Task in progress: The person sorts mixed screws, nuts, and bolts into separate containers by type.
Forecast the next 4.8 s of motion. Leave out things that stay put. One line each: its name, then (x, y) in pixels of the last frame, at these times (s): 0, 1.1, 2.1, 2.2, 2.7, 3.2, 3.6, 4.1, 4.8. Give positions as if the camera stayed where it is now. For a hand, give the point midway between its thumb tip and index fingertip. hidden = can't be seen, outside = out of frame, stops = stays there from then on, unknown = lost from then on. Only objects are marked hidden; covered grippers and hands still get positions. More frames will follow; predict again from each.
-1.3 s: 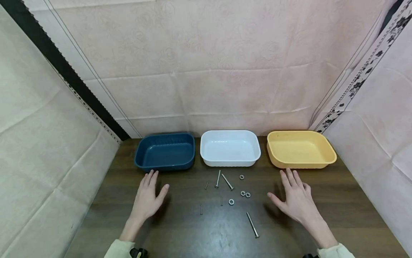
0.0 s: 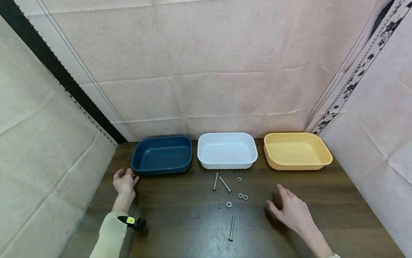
long silver bolt: (232, 228) (232, 228) (232, 228) (232, 228) (229, 231) (228, 231) (228, 233) (226, 232) (218, 207)
right hand: (272, 193) (261, 202) (235, 218) (234, 219) (231, 220) (228, 222) (226, 224) (227, 225) (224, 201)

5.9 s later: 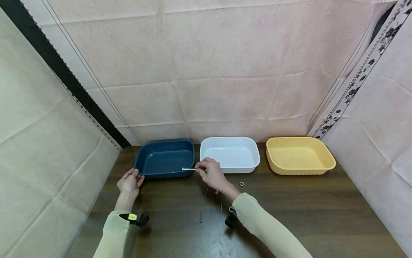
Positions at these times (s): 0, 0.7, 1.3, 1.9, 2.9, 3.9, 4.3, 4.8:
long silver bolt: (191, 169) (180, 164) (175, 163) (173, 167) hidden hidden hidden hidden
right hand: (194, 170) (184, 165) (178, 163) (176, 164) (223, 169) (230, 183) (229, 186) (228, 188)

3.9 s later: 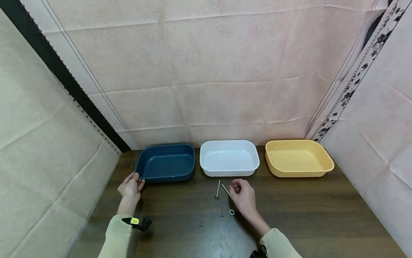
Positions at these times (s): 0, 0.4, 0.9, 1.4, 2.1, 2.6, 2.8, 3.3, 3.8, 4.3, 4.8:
medium silver bolt: (227, 191) (227, 191) (226, 190) (227, 190) (226, 190) (227, 191) (227, 191) (223, 187) (214, 180) (198, 171) (188, 166)
right hand: (230, 185) (230, 189) (228, 190) (228, 192) (227, 193) (227, 194) (227, 193) (223, 189) (214, 182) (198, 173) (188, 167)

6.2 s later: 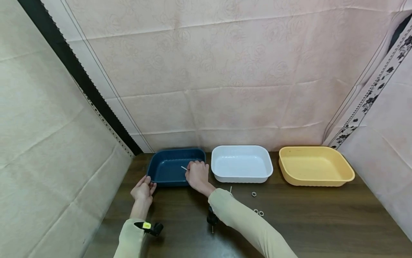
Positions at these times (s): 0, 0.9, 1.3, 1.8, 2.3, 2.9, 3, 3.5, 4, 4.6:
medium silver bolt: (231, 189) (231, 189) (231, 189) (231, 189) (231, 189) (231, 189) (231, 189) (229, 201) stops
right hand: (186, 170) (189, 167) (207, 164) (223, 170) (229, 179) (229, 186) (229, 187) (229, 190) (227, 192) (227, 194)

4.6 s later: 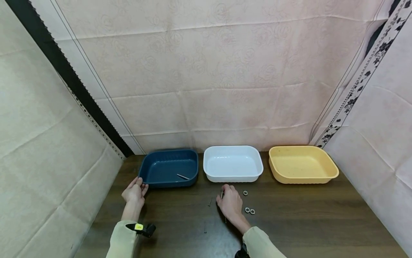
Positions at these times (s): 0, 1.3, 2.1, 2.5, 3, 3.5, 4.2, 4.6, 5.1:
medium silver bolt: (222, 193) (213, 182) (191, 167) (184, 166) (182, 167) (181, 167) (184, 176) stops
right hand: (219, 193) (211, 182) (189, 168) (184, 167) (181, 168) (180, 169) (183, 167) (204, 167) (234, 180)

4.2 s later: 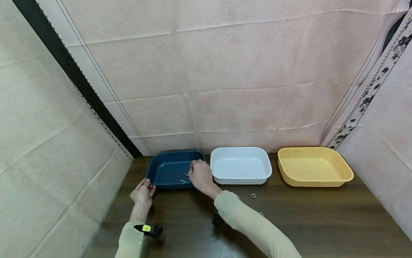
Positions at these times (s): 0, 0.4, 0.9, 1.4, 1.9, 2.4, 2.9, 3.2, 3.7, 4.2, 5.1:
left hand: (146, 178) (146, 178) (145, 178) (140, 183) (169, 177) (200, 176) (209, 173) stops
right hand: (189, 169) (210, 169) (241, 182) (256, 192) (262, 198) (265, 204) (266, 208) (265, 208) (254, 214) (235, 222) (229, 224)

